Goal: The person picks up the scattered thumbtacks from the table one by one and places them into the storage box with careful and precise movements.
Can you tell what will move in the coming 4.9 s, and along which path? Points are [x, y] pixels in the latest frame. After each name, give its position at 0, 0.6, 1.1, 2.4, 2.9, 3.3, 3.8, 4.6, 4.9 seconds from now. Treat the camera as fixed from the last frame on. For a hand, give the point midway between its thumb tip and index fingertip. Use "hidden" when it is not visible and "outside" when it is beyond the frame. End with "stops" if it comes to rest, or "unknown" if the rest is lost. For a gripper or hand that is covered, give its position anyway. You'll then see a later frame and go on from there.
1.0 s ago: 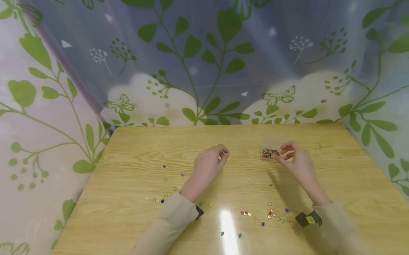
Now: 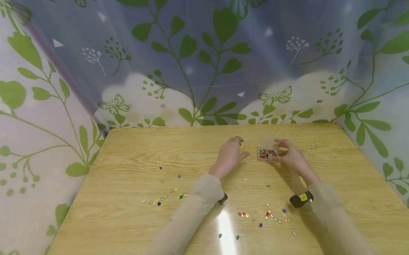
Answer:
clear plastic thumbtack box: [267, 152] [266, 154] [264, 155] [254, 159] [246, 161] [240, 164] [233, 167] [227, 174] [225, 177]
left hand: [244, 146] [256, 150] [256, 151] [246, 157] [240, 159] [234, 161] [227, 164] [220, 172] [220, 175]
right hand: [269, 147] [267, 150] [265, 152] [255, 156] [249, 158] [245, 161] [239, 164] [232, 171] [230, 174]

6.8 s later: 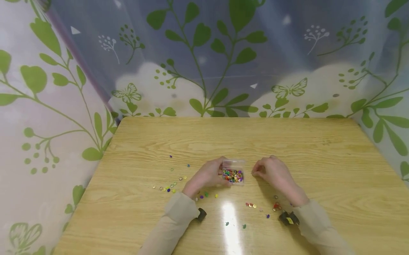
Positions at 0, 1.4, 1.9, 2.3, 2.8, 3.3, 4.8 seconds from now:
silver thumbtack: [302, 226] [302, 226] [300, 226] [274, 204] [239, 176] hidden hidden
green thumbtack: [244, 226] [244, 226] [244, 226] [244, 226] [244, 226] [244, 226] [239, 175]
right hand: [251, 171] [291, 207] [294, 221] [269, 200] [239, 174] [241, 185] [239, 174]

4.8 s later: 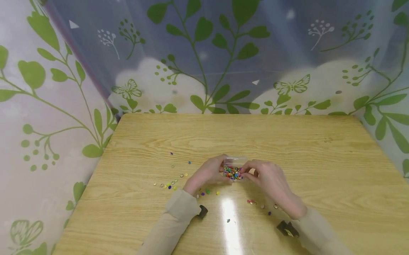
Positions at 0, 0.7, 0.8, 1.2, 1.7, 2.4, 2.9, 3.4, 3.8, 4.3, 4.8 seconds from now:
dark green thumbtack: [279, 176] [279, 176] [279, 176] [277, 175] [269, 169] [240, 169] hidden hidden hidden hidden hidden
purple thumbtack: [294, 201] [294, 201] [294, 201] [294, 201] [294, 201] [294, 201] [294, 201] [294, 201] [293, 201] [277, 190] [251, 175]
right hand: [241, 171] [273, 165] [276, 168] [273, 174] [267, 167] [241, 168] [260, 165] [285, 189] [287, 199] [274, 187] [250, 173]

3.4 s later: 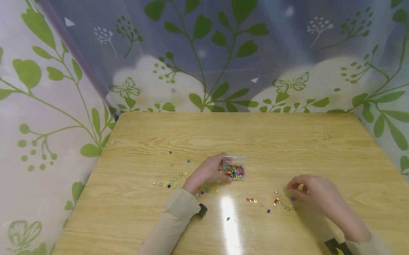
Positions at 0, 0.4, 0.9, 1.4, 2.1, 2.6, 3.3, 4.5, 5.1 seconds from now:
purple thumbtack: [293, 199] [292, 199] [276, 188] [251, 173] hidden hidden hidden hidden hidden
silver thumbtack: [298, 208] [298, 208] [298, 208] [298, 208] [298, 208] [295, 207] [291, 204] [241, 170] hidden
silver thumbtack: [294, 208] [294, 208] [294, 208] [294, 208] [294, 208] [292, 206] [289, 204] [240, 170] hidden
right hand: [284, 187] [286, 197] [273, 185] [250, 171] [252, 168] [284, 191] [285, 200] [239, 170] [251, 168]

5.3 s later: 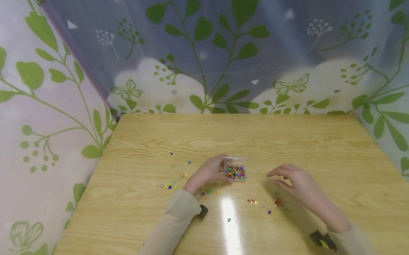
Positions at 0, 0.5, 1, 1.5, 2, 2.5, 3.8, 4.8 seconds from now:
silver thumbtack: [289, 210] [287, 210] [285, 209] [282, 201] [259, 178] [241, 168] hidden hidden
silver thumbtack: [285, 208] [285, 208] [283, 207] [281, 201] [258, 178] [239, 168] hidden hidden
silver thumbtack: [277, 193] [277, 193] [277, 193] [277, 193] [277, 193] hidden [277, 193] [241, 167]
right hand: [266, 176] [278, 202] [278, 204] [278, 197] [256, 176] [239, 165] [273, 189] [241, 166]

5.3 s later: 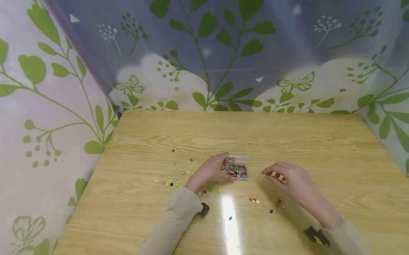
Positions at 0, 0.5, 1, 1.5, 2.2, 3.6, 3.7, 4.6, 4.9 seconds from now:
red-rimmed metal thumbtack: [281, 199] [279, 199] [274, 190] [249, 173] [242, 168] hidden hidden hidden hidden
gold metal thumbtack: [278, 205] [278, 205] [278, 205] [278, 205] [278, 205] [277, 205] [277, 205] [247, 167] [242, 164]
red-rimmed metal thumbtack: [283, 207] [283, 207] [283, 207] [283, 207] [283, 207] [279, 206] [279, 206] [248, 168] [244, 165]
right hand: [261, 173] [275, 195] [272, 188] [249, 173] [244, 167] [273, 201] [273, 202] [246, 167] [243, 164]

